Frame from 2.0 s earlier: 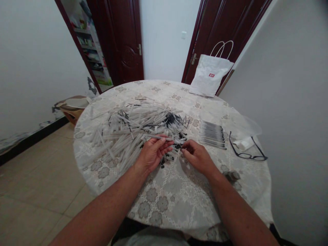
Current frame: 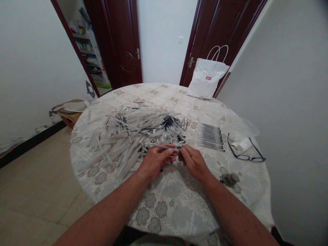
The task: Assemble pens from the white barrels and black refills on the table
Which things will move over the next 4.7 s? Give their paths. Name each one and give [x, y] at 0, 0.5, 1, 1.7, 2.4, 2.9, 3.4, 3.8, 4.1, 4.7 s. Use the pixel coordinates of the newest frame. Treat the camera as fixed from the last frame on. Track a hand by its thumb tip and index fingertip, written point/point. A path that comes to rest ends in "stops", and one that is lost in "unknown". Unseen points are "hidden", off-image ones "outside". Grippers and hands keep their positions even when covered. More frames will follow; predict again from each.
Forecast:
translucent white pen barrel: [165, 148] [165, 147] [166, 147] [187, 130] [189, 130] [174, 140] [173, 142] [170, 142] [170, 142] [173, 139]
translucent pen cap: hidden hidden hidden hidden hidden [154, 130] [164, 140] [173, 148] [177, 154] hidden
left hand: [174, 150]/[174, 148] [174, 150]/[174, 148] [173, 150]/[174, 148] [170, 151]/[170, 146] [174, 145]/[175, 146] [155, 134]/[153, 131] unknown
right hand: [182, 151]/[180, 158] [182, 151]/[180, 154] [180, 152]/[180, 155] [194, 142]/[191, 141] [196, 142]/[193, 139] [187, 148]/[184, 146] [186, 148]/[183, 147] [180, 149]/[179, 148] [179, 149]/[179, 148] [181, 146]/[182, 145]

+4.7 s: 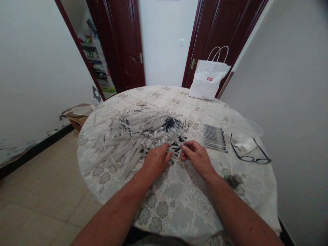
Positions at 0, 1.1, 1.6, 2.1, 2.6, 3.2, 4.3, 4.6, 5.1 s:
translucent white pen barrel: [173, 139] [173, 142] [171, 143] [169, 142] [169, 143] [185, 164] [211, 148] [212, 150] [216, 153]
small black pen end plug: hidden hidden hidden hidden hidden [195, 184] hidden hidden [227, 156]
translucent pen cap: hidden [155, 134] [160, 137] [157, 135] [156, 134] [177, 152] hidden hidden hidden
left hand: [171, 153]/[171, 148] [153, 134]/[152, 134] [159, 135]/[157, 136] [158, 135]/[158, 136] [159, 135]/[159, 135] [178, 151]/[179, 151] [162, 164]/[165, 162] [146, 182]/[152, 177] [92, 177]/[93, 167]
right hand: [182, 146]/[183, 146] [185, 150]/[183, 148] [183, 152]/[181, 148] [182, 152]/[181, 151] [182, 149]/[182, 153] [183, 154]/[179, 153] [212, 149]/[211, 148] [211, 152]/[210, 152] [176, 169]/[178, 166]

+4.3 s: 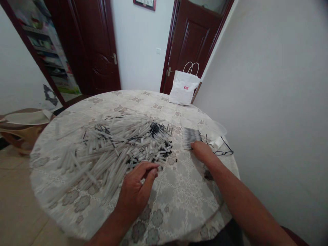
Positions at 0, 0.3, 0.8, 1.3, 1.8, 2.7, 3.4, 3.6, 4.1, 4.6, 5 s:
translucent white pen barrel: hidden hidden hidden hidden hidden hidden [134, 150] [137, 150] [145, 145] [138, 148] [137, 148]
black ink refill: hidden hidden hidden hidden hidden [174, 135] [170, 145] [170, 144] [171, 139] [168, 141] [167, 143]
left hand: [155, 173]/[158, 170] [140, 195]/[146, 189] [63, 210]/[63, 197] [65, 201]/[63, 195] [148, 170]/[148, 171] [150, 160]/[151, 156] [142, 151]/[142, 151] [144, 153]/[145, 150] [141, 154]/[141, 148] [132, 149]/[133, 149] [133, 149]/[133, 149]
right hand: [193, 149]/[192, 149] [193, 153]/[192, 152] [166, 175]/[166, 172] [164, 176]/[164, 174] [170, 159]/[168, 158] [175, 136]/[174, 136] [179, 143]/[178, 145] [180, 141]/[180, 143] [186, 138]/[185, 140] [184, 139]/[184, 141] [183, 140]/[183, 142]

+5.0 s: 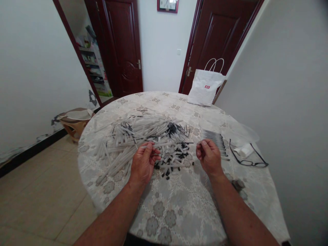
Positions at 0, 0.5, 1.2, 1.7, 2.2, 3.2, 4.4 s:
translucent white pen barrel: [155, 145] [157, 146] [170, 158] [166, 156] [157, 150] [163, 151] [164, 153]
small black pen end plug: hidden hidden hidden hidden [189, 160] [178, 152] [179, 154]
left hand: [152, 145]/[152, 145] [153, 145]/[153, 146] [166, 152]/[168, 154] [169, 155]/[170, 156] [164, 150]/[164, 149] [167, 153]/[167, 150] [169, 154]/[169, 152]
right hand: [203, 142]/[202, 144] [202, 142]/[201, 145] [182, 166]/[183, 165] [191, 156]/[190, 157] [191, 163]/[191, 164] [179, 154]/[180, 152] [181, 157]/[180, 157]

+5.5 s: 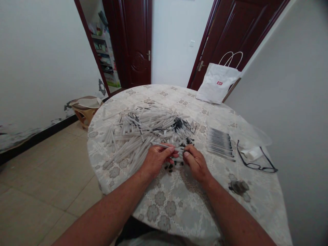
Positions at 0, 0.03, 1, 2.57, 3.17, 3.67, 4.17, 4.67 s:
translucent white pen barrel: [167, 147] [167, 147] [166, 146] [168, 147] [169, 149] [218, 161] [204, 161] [201, 158]
left hand: [175, 149]/[174, 149] [176, 149]/[175, 149] [173, 146]/[173, 148] [175, 148]/[174, 148] [178, 153]/[177, 153] [177, 154]/[176, 154] [176, 161]/[178, 157] [177, 162]/[178, 160]

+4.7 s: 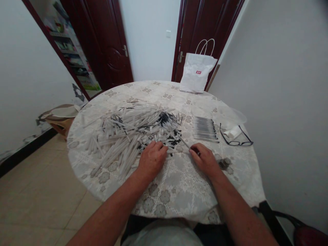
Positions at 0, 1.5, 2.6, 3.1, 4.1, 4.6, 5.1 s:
translucent white pen barrel: [188, 146] [182, 152] [187, 159] [204, 140] [205, 145] stops
translucent white pen barrel: hidden hidden hidden hidden [144, 130] [132, 136] [135, 135]
left hand: [165, 154]/[167, 153] [166, 148]/[168, 145] [170, 156]/[173, 152] [164, 154]/[165, 154] [147, 139]/[148, 138] [138, 138]/[137, 138] [141, 138]/[139, 138]
right hand: [192, 151]/[191, 151] [190, 156]/[188, 155] [191, 160]/[190, 160] [209, 143]/[208, 143] [183, 147]/[183, 147] [168, 151]/[166, 150] [169, 138]/[168, 135]

